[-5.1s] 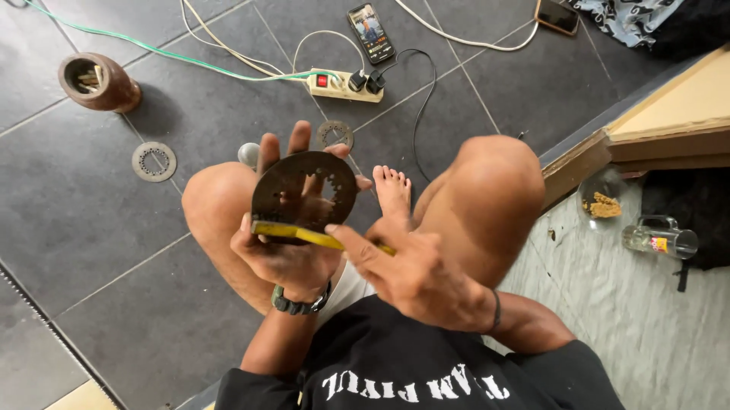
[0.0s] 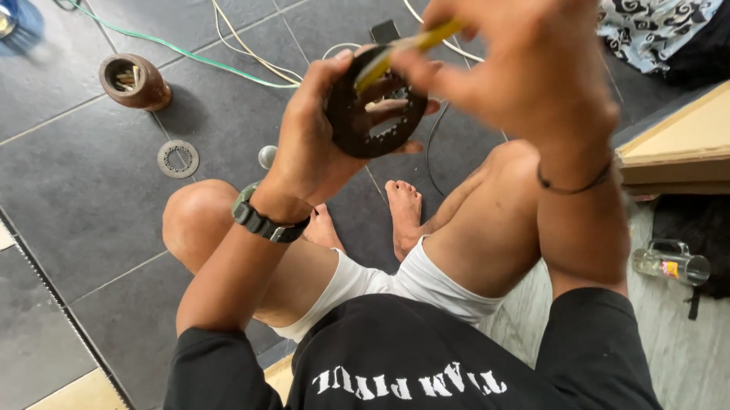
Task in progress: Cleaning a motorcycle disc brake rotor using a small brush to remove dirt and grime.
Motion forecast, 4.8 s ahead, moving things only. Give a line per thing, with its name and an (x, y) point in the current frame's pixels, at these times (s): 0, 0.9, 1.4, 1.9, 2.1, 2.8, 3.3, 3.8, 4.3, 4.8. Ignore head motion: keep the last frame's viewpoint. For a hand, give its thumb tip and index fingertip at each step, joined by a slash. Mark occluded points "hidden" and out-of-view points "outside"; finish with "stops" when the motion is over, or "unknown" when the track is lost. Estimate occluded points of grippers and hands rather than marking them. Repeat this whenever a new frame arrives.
dark toothed metal disc: (375, 102) (381, 101) (382, 107) (384, 105) (382, 106) (383, 98) (392, 76) (385, 75) (391, 74) (387, 80)
small yellow brush: hidden (455, 19) (441, 51) (464, 23) (429, 65) (438, 46) outside (444, 33) (484, 1) (461, 29)
left hand: (352, 58)/(404, 54) (358, 58)/(405, 55) (365, 62)/(418, 57) (362, 56)/(414, 58) (368, 63)/(407, 68) (361, 55)/(408, 54) (349, 25)/outside (336, 57)/(378, 59) (347, 30)/(403, 4) (353, 45)/(399, 7)

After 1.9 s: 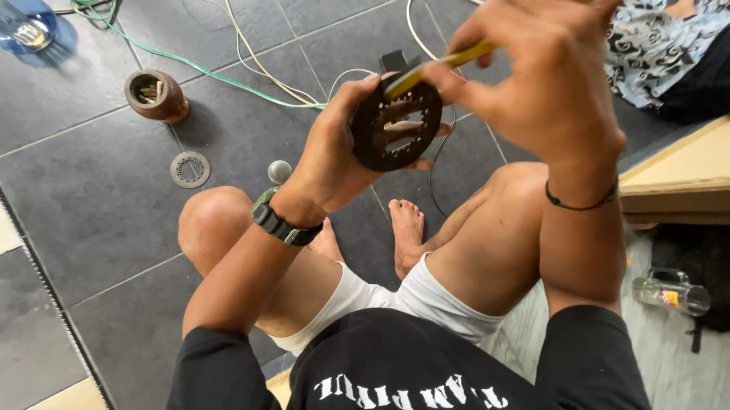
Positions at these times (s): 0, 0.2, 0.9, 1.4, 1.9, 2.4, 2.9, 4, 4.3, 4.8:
dark toothed metal disc: (396, 122) (394, 122) (396, 115) (405, 96) (400, 94) (404, 94) (400, 99) (399, 104) (395, 105) (405, 106)
small yellow brush: (470, 54) (438, 88) (447, 72) (484, 32) (453, 60) (488, 36) (467, 58) (466, 64) (453, 75) (506, 32)
left hand: (379, 77)/(425, 82) (384, 83)/(418, 90) (379, 76)/(420, 77) (371, 50)/(424, 30) (357, 76)/(394, 80) (369, 54)/(417, 35) (373, 68)/(414, 37) (375, 71)/(416, 50) (376, 71)/(411, 66) (382, 70)/(421, 62)
right hand: (414, 69)/(451, 62) (385, 104)/(427, 91) (394, 87)/(431, 78) (437, 41)/(463, 40) (402, 65)/(426, 59) (406, 56)/(457, 44) (387, 70)/(445, 60) (385, 88)/(439, 71) (367, 100)/(432, 84) (409, 53)/(470, 45)

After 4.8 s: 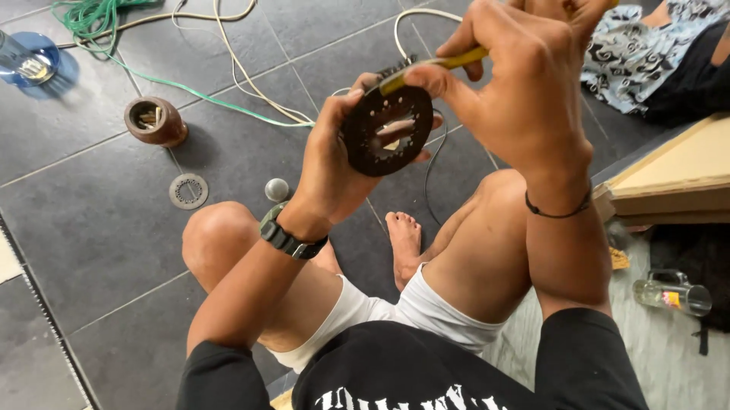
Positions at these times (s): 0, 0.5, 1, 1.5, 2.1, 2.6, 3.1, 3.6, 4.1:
dark toothed metal disc: (387, 125) (383, 130) (381, 115) (371, 112) (388, 100) (373, 106) (383, 99) (376, 97) (385, 100)
small yellow brush: (474, 55) (441, 91) (464, 56) (460, 52) (446, 71) (468, 46) (467, 53) (434, 77) (476, 42)
left hand: (363, 94)/(398, 85) (361, 95)/(404, 80) (348, 81)/(390, 65) (336, 79)/(368, 57) (348, 83)/(380, 51) (317, 80)/(383, 56) (340, 78)/(377, 44) (334, 94)/(388, 47) (339, 75)/(376, 53)
right hand: (388, 77)/(443, 67) (359, 114)/(420, 95) (377, 81)/(436, 76) (383, 68)/(426, 46) (373, 88)/(416, 69) (386, 61)/(434, 53) (385, 67)/(437, 55) (357, 92)/(411, 75) (389, 62)/(434, 49)

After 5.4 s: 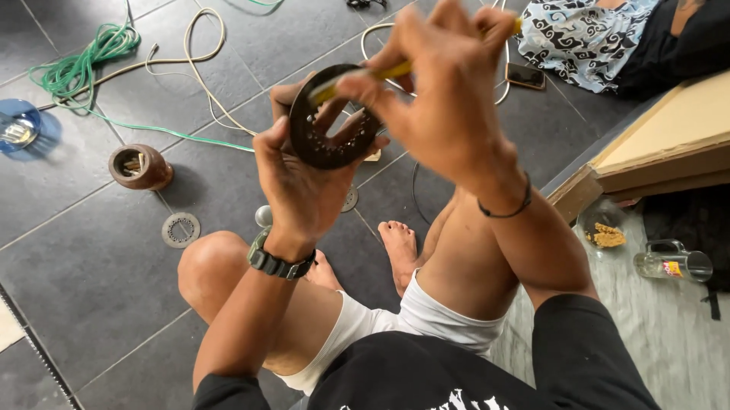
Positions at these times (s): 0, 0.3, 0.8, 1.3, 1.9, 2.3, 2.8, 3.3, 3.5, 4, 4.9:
dark toothed metal disc: (335, 117) (333, 124) (329, 126) (332, 129) (341, 146) (337, 158) (335, 166) (356, 162) (361, 162) (382, 159) (467, 240)
small yellow brush: (403, 68) (418, 60) (383, 99) (411, 72) (408, 103) (406, 107) (384, 129) (402, 135) (432, 115) (425, 143) (510, 227)
left hand: (287, 117)/(316, 97) (283, 136)/(321, 80) (280, 116)/(325, 101) (287, 133)/(318, 135) (291, 137)/(331, 134) (301, 155)/(347, 116) (292, 164)/(326, 130) (315, 151)/(345, 132) (322, 154)/(348, 134) (343, 156)/(372, 123) (426, 242)/(463, 211)
right hand: (327, 92)/(380, 74) (337, 86)/(388, 72) (310, 124)/(364, 100) (331, 100)/(380, 83) (340, 126)/(385, 114) (341, 133)/(384, 117) (324, 146)/(364, 134) (347, 145)/(384, 133) (365, 132)/(404, 122) (369, 157)/(406, 144) (450, 239)/(487, 224)

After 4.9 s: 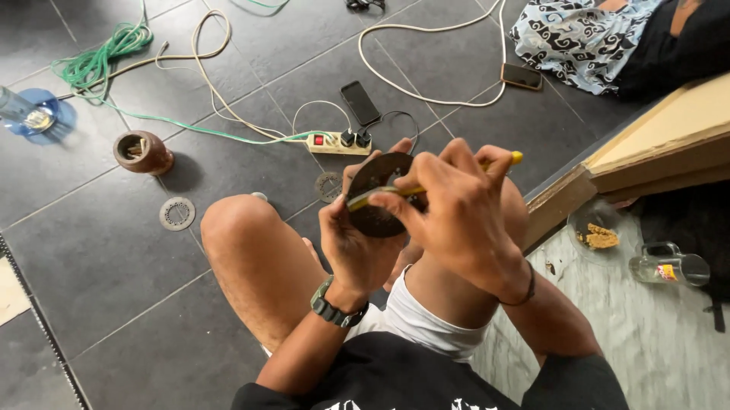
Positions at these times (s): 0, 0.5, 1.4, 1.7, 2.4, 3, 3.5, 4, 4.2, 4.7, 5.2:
dark toothed metal disc: (383, 195) (347, 186) (342, 151) (360, 171) (368, 229) (312, 191) (322, 158) (353, 157) (346, 165) (338, 189) (343, 177)
small yellow brush: (429, 186) (406, 157) (387, 142) (404, 162) (433, 183) (361, 158) (385, 87) (403, 116) (388, 144) (386, 137) (390, 120)
left hand: (344, 195)/(380, 167) (306, 181)/(338, 153) (301, 152)/(349, 112) (318, 174)/(364, 131) (323, 230)/(359, 187) (275, 190)/(306, 158) (276, 154)/(305, 132) (313, 146)/(345, 123) (315, 152)/(354, 129) (300, 178)/(331, 161) (292, 158)/(353, 139)
right hand: (370, 195)/(410, 185) (346, 171)/(387, 162) (335, 155)/(374, 147) (351, 181)/(389, 166) (371, 210)/(413, 193) (302, 184)/(351, 171) (296, 123)/(360, 112) (329, 137)/(382, 127) (327, 161)/(374, 146) (315, 174)/(369, 158) (316, 155)/(366, 142)

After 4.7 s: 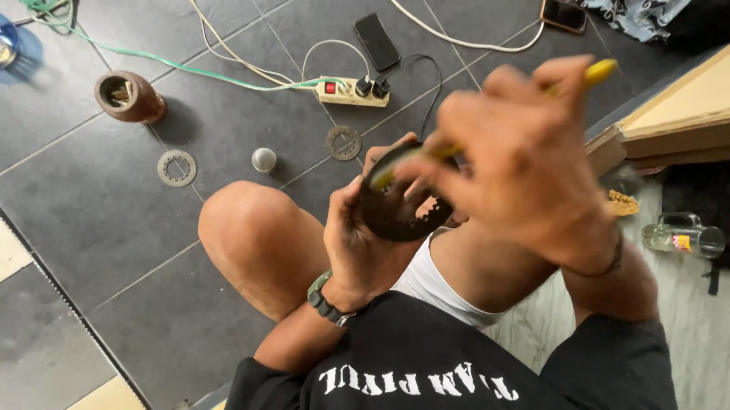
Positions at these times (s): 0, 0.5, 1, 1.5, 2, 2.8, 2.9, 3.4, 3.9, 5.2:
dark toothed metal disc: (407, 194) (408, 174) (387, 181) (389, 192) (405, 187) (399, 186) (398, 187) (387, 188) stops
small yellow brush: (477, 134) (482, 111) (434, 151) (442, 155) (490, 122) (462, 145) (472, 133) (444, 154) (464, 142) (465, 143)
left hand: (361, 178)/(398, 157) (347, 149)/(420, 125) (348, 154)/(394, 153) (353, 167)/(395, 152) (358, 168)/(391, 145) (359, 163)/(412, 140) (356, 163)/(410, 135) (348, 169)/(400, 143) stops
right hand: (382, 175)/(449, 157) (382, 151)/(444, 135) (366, 183)/(417, 162) (364, 184)/(423, 167) (392, 159)/(451, 144) (382, 179)/(435, 161) (389, 165)/(447, 153) (373, 186)/(420, 167) (382, 181)/(433, 161) (379, 179)/(434, 162)

